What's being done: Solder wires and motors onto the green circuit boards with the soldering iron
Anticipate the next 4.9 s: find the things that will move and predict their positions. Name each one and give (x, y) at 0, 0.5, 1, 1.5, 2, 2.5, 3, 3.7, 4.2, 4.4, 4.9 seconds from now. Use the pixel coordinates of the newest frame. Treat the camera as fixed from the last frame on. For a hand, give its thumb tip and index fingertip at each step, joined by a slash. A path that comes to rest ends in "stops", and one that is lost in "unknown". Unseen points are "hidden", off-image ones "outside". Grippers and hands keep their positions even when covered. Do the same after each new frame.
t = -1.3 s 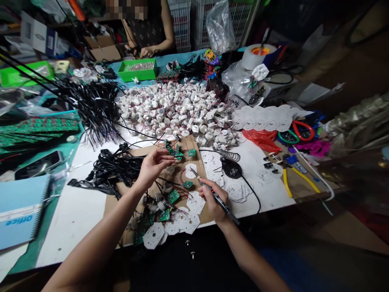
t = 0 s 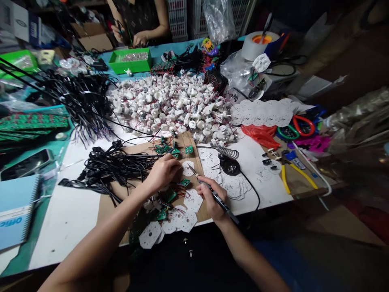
soldering iron: (218, 198) (217, 197) (215, 200) (213, 200) (215, 199) (215, 201) (219, 186) (213, 178) (206, 175) (200, 175) (195, 174)
white hexagonal LED plate: (188, 168) (188, 168) (188, 168) (188, 168) (188, 168) (195, 180) (197, 194) stops
left hand: (179, 165)/(181, 168) (179, 169)/(179, 172) (179, 170)/(178, 174) (179, 170)/(178, 174) (179, 170)/(178, 173) (185, 181)/(189, 176) (189, 194)/(186, 196) (179, 176)/(175, 185) (160, 172)/(165, 173) stops
right hand: (203, 183)/(198, 177) (202, 184)/(197, 178) (199, 186)/(194, 181) (198, 186)/(192, 181) (202, 186)/(197, 179) (206, 193)/(202, 185) (209, 184)/(208, 171) (206, 179)/(201, 169) (200, 174)/(195, 165) (196, 171)/(188, 163) (197, 174)/(183, 169)

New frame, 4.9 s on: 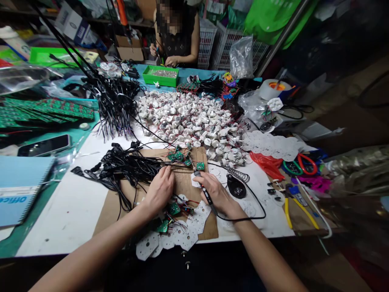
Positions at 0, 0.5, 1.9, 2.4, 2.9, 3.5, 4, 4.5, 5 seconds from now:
soldering iron: (204, 188) (196, 187) (193, 187) (192, 186) (185, 171) (266, 240) (271, 224) (269, 222) (264, 230)
white hexagonal LED plate: (196, 180) (189, 185) (184, 186) (183, 186) (186, 184) (190, 182) (194, 180) stops
left hand: (171, 180)/(175, 181) (172, 177)/(176, 169) (177, 178)/(182, 176) (173, 172)/(175, 172) (176, 174)/(172, 176) (186, 178)/(184, 179) (187, 177)/(184, 180) (189, 177)/(187, 177) (183, 177)/(182, 181)
right hand: (205, 189)/(193, 181) (197, 188)/(187, 185) (189, 188)/(183, 182) (188, 184)/(181, 181) (181, 164)/(175, 156) (248, 212)/(241, 200) (257, 202)/(249, 196) (255, 201)/(247, 196) (248, 208)/(241, 199)

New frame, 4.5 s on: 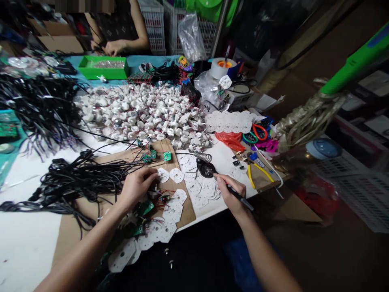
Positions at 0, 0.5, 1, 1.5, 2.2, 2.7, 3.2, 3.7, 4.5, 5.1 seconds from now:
soldering iron: (232, 191) (227, 200) (190, 199) (189, 199) (189, 198) (193, 193) (194, 192) (195, 193) (190, 196) (191, 197)
left hand: (156, 173)/(156, 175) (151, 176)/(152, 180) (152, 182)/(154, 185) (152, 184)/(154, 186) (152, 183)/(154, 187) (152, 181)/(155, 184) (158, 175)/(159, 176) (159, 176)/(159, 179) stops
right hand: (219, 177)/(213, 175) (212, 185)/(207, 180) (178, 189)/(171, 185) (175, 190)/(169, 188) (175, 190)/(168, 189) (182, 186)/(176, 183) (183, 183)/(177, 181) (183, 182)/(178, 181) (178, 187)/(172, 184) (180, 188)/(174, 184)

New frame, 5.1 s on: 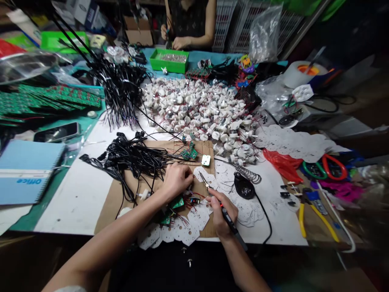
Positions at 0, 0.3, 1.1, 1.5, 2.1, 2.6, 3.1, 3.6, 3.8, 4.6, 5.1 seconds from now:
soldering iron: (223, 211) (224, 210) (225, 207) (227, 210) (226, 209) (211, 193) (203, 185) (212, 183) (210, 185) (225, 214) (224, 214)
left hand: (189, 173)/(190, 177) (190, 167)/(189, 169) (195, 113)/(192, 117) (181, 137)/(179, 136) (180, 166)/(180, 174) (183, 166)/(184, 168) (184, 165)/(182, 168) (193, 173)/(189, 177) (193, 175)/(192, 177) stops
right hand: (213, 196)/(207, 189) (215, 196)/(208, 189) (218, 195)/(211, 188) (218, 195)/(212, 188) (219, 196)/(212, 188) (207, 183)/(203, 171) (199, 177)/(198, 167) (200, 174)/(205, 164) (200, 173)/(203, 165) (214, 201)/(211, 190) (213, 199)/(208, 190)

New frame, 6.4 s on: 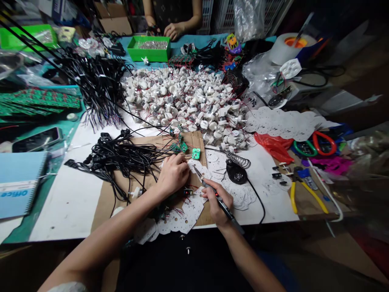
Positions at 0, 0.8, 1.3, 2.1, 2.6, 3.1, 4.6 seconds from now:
soldering iron: (219, 200) (217, 203) (221, 201) (207, 194) (220, 207) (273, 217) (225, 207)
white hexagonal LED plate: (194, 166) (194, 166) (194, 166) (192, 189) (190, 182) stops
left hand: (187, 168)/(188, 172) (187, 168)/(187, 172) (186, 168)/(187, 172) (181, 168)/(179, 173) (175, 157)/(172, 156) (190, 165)/(183, 165) (188, 167)/(184, 172)
right hand: (209, 187)/(204, 180) (205, 190)/(200, 182) (210, 188)/(206, 180) (198, 184)/(198, 170) (212, 197)/(212, 183) (260, 196)/(253, 189) (213, 190)/(207, 183)

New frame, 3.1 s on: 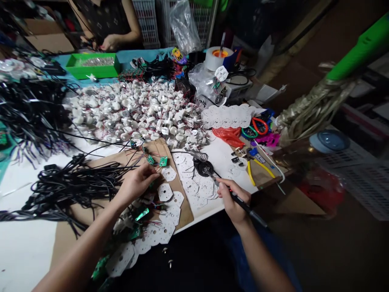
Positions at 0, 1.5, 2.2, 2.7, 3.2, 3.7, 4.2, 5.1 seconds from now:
soldering iron: (234, 196) (196, 202) (193, 204) (191, 207) (195, 201) (193, 204) (190, 201) (186, 203)
left hand: (159, 174)/(154, 176) (160, 176)/(156, 183) (160, 178)/(158, 183) (159, 179)/(158, 183) (157, 179)/(158, 182) (156, 183)/(159, 185) stops
right hand: (222, 182)/(216, 178) (182, 191)/(177, 186) (180, 194)/(175, 188) (180, 196)/(173, 190) (184, 192)/(179, 186) (181, 194)/(175, 188) (177, 193)/(172, 188) (175, 194)/(169, 189)

